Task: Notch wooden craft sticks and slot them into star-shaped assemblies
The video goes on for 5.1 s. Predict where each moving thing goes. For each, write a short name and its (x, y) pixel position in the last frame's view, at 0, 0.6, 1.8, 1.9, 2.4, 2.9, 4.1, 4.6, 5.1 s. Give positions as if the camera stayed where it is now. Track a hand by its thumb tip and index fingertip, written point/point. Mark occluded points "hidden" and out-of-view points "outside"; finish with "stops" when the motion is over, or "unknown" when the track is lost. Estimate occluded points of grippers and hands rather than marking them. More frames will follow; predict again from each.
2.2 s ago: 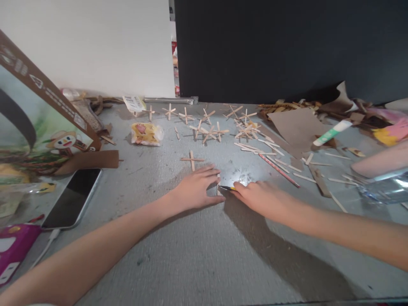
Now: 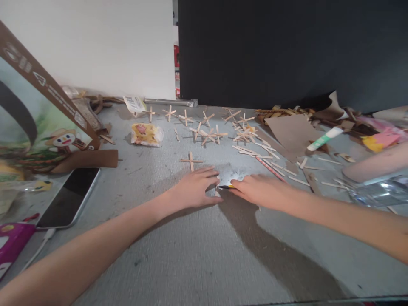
yellow utility knife: (231, 187) (233, 188) (230, 186) (230, 186) (243, 174) (219, 214) (216, 220) stops
short wooden craft stick: (217, 189) (217, 189) (217, 188) (217, 188) (216, 186) (215, 176) (210, 167) (227, 153) (223, 145)
wooden craft stick cross: (191, 161) (191, 161) (191, 161) (191, 161) (191, 161) (191, 161) (191, 161) (191, 162) (207, 162)
left hand: (223, 203)/(220, 188) (222, 201)/(219, 186) (222, 202)/(219, 187) (222, 202)/(219, 187) (221, 203)/(221, 177) (217, 190)/(217, 167) (215, 183)/(211, 160) (190, 163)/(187, 165) (207, 161)/(204, 166)
right hand: (232, 191)/(235, 190) (232, 193)/(236, 191) (232, 190)/(235, 192) (232, 190)/(236, 192) (242, 179)/(246, 183) (217, 183)/(219, 182) (208, 171)/(215, 174) (225, 152)/(226, 158) (221, 149)/(217, 149)

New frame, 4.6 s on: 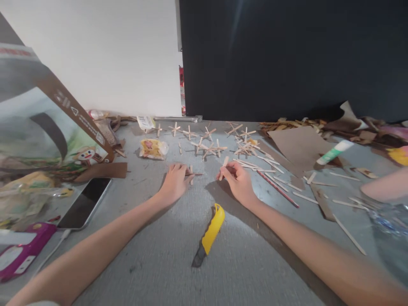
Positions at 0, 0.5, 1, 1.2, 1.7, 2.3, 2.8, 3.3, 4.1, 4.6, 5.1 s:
short wooden craft stick: (224, 167) (221, 159) (215, 168) (219, 167) (222, 173) (222, 172) (223, 174) (223, 175) (222, 178) (221, 186) (221, 178)
wooden craft stick cross: (192, 174) (205, 175) (208, 180) (210, 181) (209, 181) (210, 181) (210, 182) (211, 180) (211, 179) (208, 177) (207, 174)
left hand: (192, 174)/(189, 176) (205, 174)/(203, 179) (209, 182)/(211, 181) (210, 183)/(213, 183) (212, 186)/(214, 179) (213, 186)/(219, 182) (214, 186)/(215, 183) (212, 184)/(212, 179) (208, 181)/(213, 179) (206, 176)/(202, 164) (205, 172)/(200, 168)
right hand: (221, 166)/(224, 171) (218, 163)/(216, 162) (219, 171)/(215, 171) (221, 172)/(215, 172) (217, 172)/(226, 183) (218, 171)/(224, 183) (217, 172)/(224, 183) (217, 174)/(226, 187) (215, 179)/(220, 192) (213, 184)/(215, 193) (213, 178)/(219, 189)

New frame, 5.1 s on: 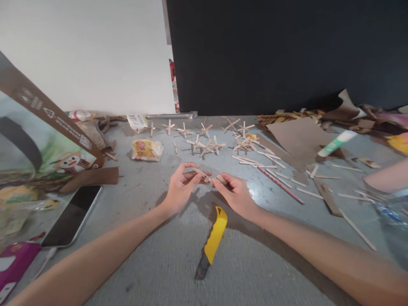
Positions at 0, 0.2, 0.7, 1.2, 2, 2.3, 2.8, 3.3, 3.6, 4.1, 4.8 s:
short wooden craft stick: (221, 179) (219, 177) (224, 185) (220, 192) (231, 177) (231, 177) (225, 182) (227, 181) (226, 174) (221, 174) (206, 169)
wooden craft stick cross: (206, 176) (208, 178) (209, 176) (207, 177) (210, 168) (210, 168) (207, 174) (207, 172) (206, 173) (207, 179) (204, 180)
left hand: (204, 174)/(198, 169) (206, 177)/(202, 175) (205, 173)/(201, 188) (209, 181)/(202, 194) (204, 178)/(196, 192) (203, 178)/(196, 192) (207, 176)/(198, 191) (202, 171)/(201, 181) (207, 176)/(202, 168) (209, 178)/(204, 176) (207, 181)/(205, 180)
right hand: (212, 180)/(219, 191) (212, 178)/(219, 188) (216, 181)/(216, 186) (213, 184)/(218, 192) (218, 170)/(230, 182) (217, 171)/(230, 182) (213, 181)/(218, 187) (213, 177)/(221, 185) (214, 175)/(225, 185) (214, 176)/(217, 182) (216, 171)/(216, 174)

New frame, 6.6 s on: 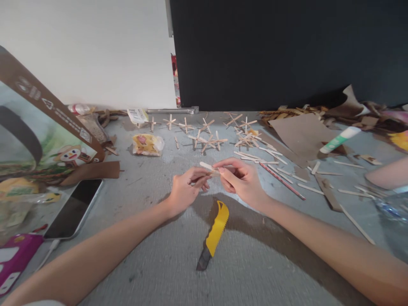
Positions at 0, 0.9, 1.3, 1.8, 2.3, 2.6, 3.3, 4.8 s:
right hand: (219, 168)/(214, 169) (219, 172)/(213, 172) (226, 168)/(221, 170) (221, 170)/(223, 164) (217, 171)/(217, 167) (218, 171)/(216, 171) (220, 168)/(219, 170) (215, 171)/(207, 171)

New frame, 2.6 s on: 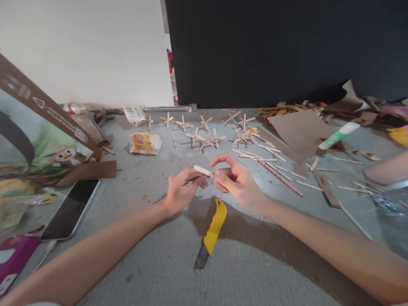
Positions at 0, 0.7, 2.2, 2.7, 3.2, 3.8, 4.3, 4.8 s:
short wooden craft stick: (203, 171) (204, 166) (201, 167) (200, 166) (206, 158) (210, 156) (215, 157) (215, 155)
wooden craft stick cross: (197, 178) (197, 176) (199, 177) (202, 176) (207, 173) (205, 170) stops
left hand: (206, 175)/(207, 175) (204, 174)/(205, 173) (206, 178)/(204, 180) (207, 177)/(203, 173) (208, 175)/(198, 167) (206, 172)/(200, 164) stops
right hand: (214, 170)/(213, 169) (216, 167)/(216, 169) (212, 170)/(204, 169) (212, 175)/(199, 171) (217, 170)/(204, 162) (220, 166)/(209, 157) (220, 167)/(213, 158) (221, 166)/(213, 156)

